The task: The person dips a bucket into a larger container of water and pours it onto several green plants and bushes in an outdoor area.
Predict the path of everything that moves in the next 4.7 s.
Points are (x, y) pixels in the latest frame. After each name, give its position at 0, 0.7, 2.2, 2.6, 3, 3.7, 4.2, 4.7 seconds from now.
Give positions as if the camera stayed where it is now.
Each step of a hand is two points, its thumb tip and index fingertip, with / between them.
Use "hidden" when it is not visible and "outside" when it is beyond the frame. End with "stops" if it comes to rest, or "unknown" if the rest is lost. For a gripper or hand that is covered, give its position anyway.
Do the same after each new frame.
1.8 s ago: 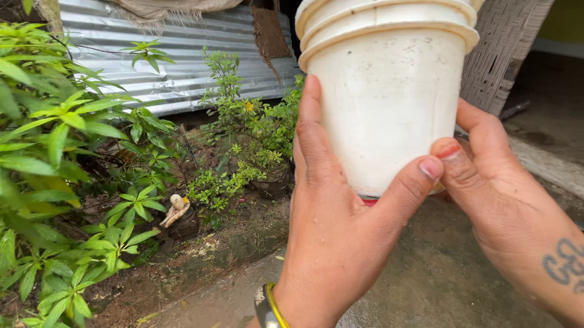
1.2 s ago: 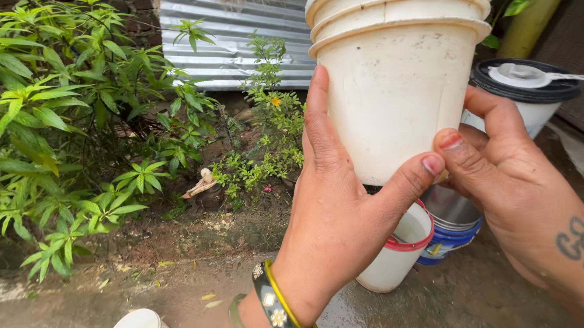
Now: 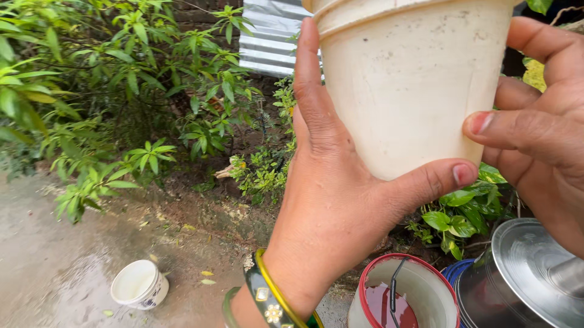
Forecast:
small plain white plastic bucket: (412, 68) (497, 83) (439, 228) (431, 278) (419, 309) outside outside outside
left hand: (458, 181)/(290, 48) (532, 192)/(422, 53) (438, 217)/(384, 203) (405, 259)/(388, 261) (400, 290)/(376, 292) (400, 323)/(377, 305) (399, 321)/(379, 315) (403, 323)/(374, 315)
right hand: (481, 120)/(497, 35) (530, 139)/(534, 23) (442, 225)/(431, 209) (446, 258)/(445, 251) (434, 301)/(437, 284) outside/(422, 312) outside/(422, 318) outside/(423, 323)

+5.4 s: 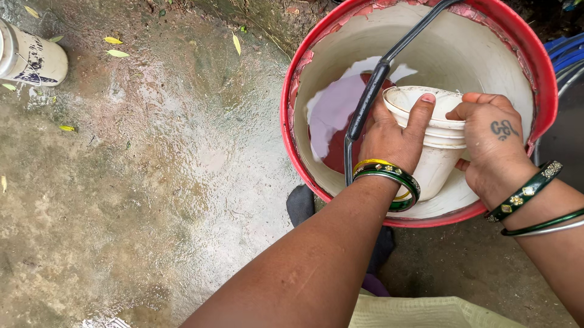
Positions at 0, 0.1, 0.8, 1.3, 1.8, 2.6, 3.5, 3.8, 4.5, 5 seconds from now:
small plain white plastic bucket: (432, 137) (432, 138) (429, 139) (427, 139) (426, 138) (432, 133) (438, 112) (449, 102) (518, 63) hidden
left hand: (430, 97)/(375, 87) (431, 97)/(375, 85) (427, 97)/(375, 87) (424, 100)/(375, 89) (420, 102)/(376, 90) (427, 99)/(378, 85) (419, 92)/(382, 81) (440, 114)/(384, 83) (495, 97)/(390, 62) unknown
right hand: (450, 113)/(465, 96) (450, 113)/(465, 96) (446, 113)/(461, 98) (442, 115)/(455, 104) (440, 114)/(451, 105) (447, 107)/(461, 98) (435, 118)/(484, 94) (455, 120)/(500, 80) (538, 110)/outside unknown

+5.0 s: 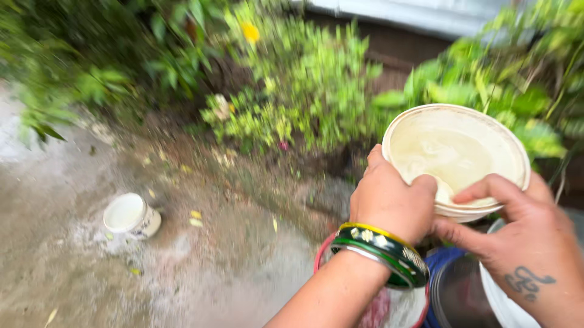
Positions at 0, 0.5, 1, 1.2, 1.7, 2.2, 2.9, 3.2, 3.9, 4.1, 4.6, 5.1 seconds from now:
small plain white plastic bucket: (454, 164) hidden hidden hidden hidden outside outside outside outside outside outside outside
right hand: (441, 226)/(469, 198) outside outside outside unknown

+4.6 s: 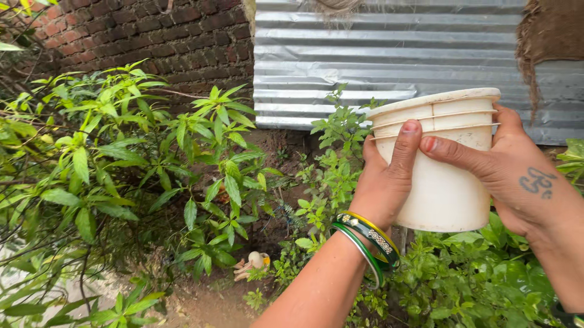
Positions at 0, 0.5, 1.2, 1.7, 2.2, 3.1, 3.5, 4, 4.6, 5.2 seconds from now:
small plain white plastic bucket: (438, 160) (515, 161) (572, 191) (577, 169) (558, 159) (566, 153) (576, 152) (571, 156) (457, 190) (426, 199)
left hand: (415, 127)/(384, 133) (509, 112)/(466, 115) (575, 135)/(545, 131) (577, 104)/(580, 130) (583, 97)/(570, 123) (581, 85)/(548, 106) outside/(552, 102) (541, 105)/(533, 102) (432, 151)/(423, 136) (399, 156)/(400, 158)
right hand: (432, 146)/(463, 109) (510, 143)/(581, 107) (562, 174)/outside (540, 180)/outside (518, 174)/outside (546, 163)/outside (554, 161)/outside (543, 165)/outside (456, 188)/(483, 146) (430, 184)/(446, 152)

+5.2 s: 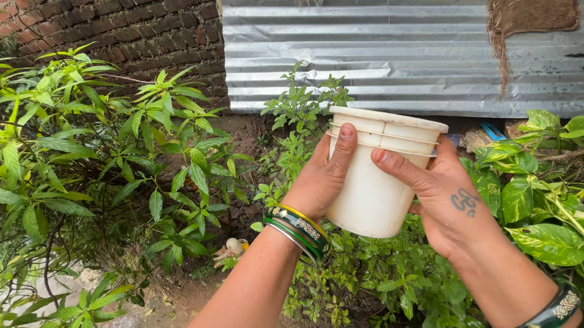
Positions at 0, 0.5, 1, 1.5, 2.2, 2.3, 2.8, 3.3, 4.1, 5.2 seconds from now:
small plain white plastic bucket: (380, 171) (376, 160) (377, 151) (423, 103) (454, 102) (453, 102) (456, 99) (454, 97) (432, 94) outside
left hand: (348, 129)/(359, 133) (341, 125)/(352, 127) (353, 135)/(341, 122) (376, 115)/(372, 95) (445, 141)/(397, 114) (442, 138)/(395, 111) (447, 140)/(405, 108) (445, 140)/(406, 104) (424, 140)/(400, 115) outside
right hand: (378, 156)/(400, 124) (378, 138)/(397, 117) (374, 138)/(418, 89) (398, 118)/(459, 1) (423, 127)/(454, 15) (428, 126)/(469, 11) (419, 127)/(473, 7) (423, 130)/(497, 5) (404, 132)/outside outside/(29, 205)

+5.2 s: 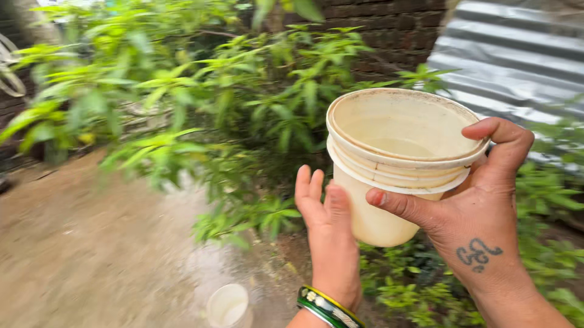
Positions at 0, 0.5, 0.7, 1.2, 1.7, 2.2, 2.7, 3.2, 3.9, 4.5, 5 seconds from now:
small plain white plastic bucket: (398, 164) (161, 243) (75, 280) outside outside outside (35, 89) (120, 43) (171, 28) (179, 38) (198, 45)
left hand: (330, 181)/(306, 163) (42, 302)/(161, 230) outside/(87, 250) outside outside outside outside/(39, 92) (102, 49)/(139, 53) (165, 31)/(192, 43) (166, 40)/(188, 50) (183, 45)/(205, 59)
right hand: (374, 196)/(467, 134) (107, 300)/(220, 167) outside/(114, 203) outside outside outside (12, 86)/(70, 56) (91, 28)/(124, 19) (150, 17)/(171, 16) (169, 25)/(189, 25) (193, 30)/(206, 33)

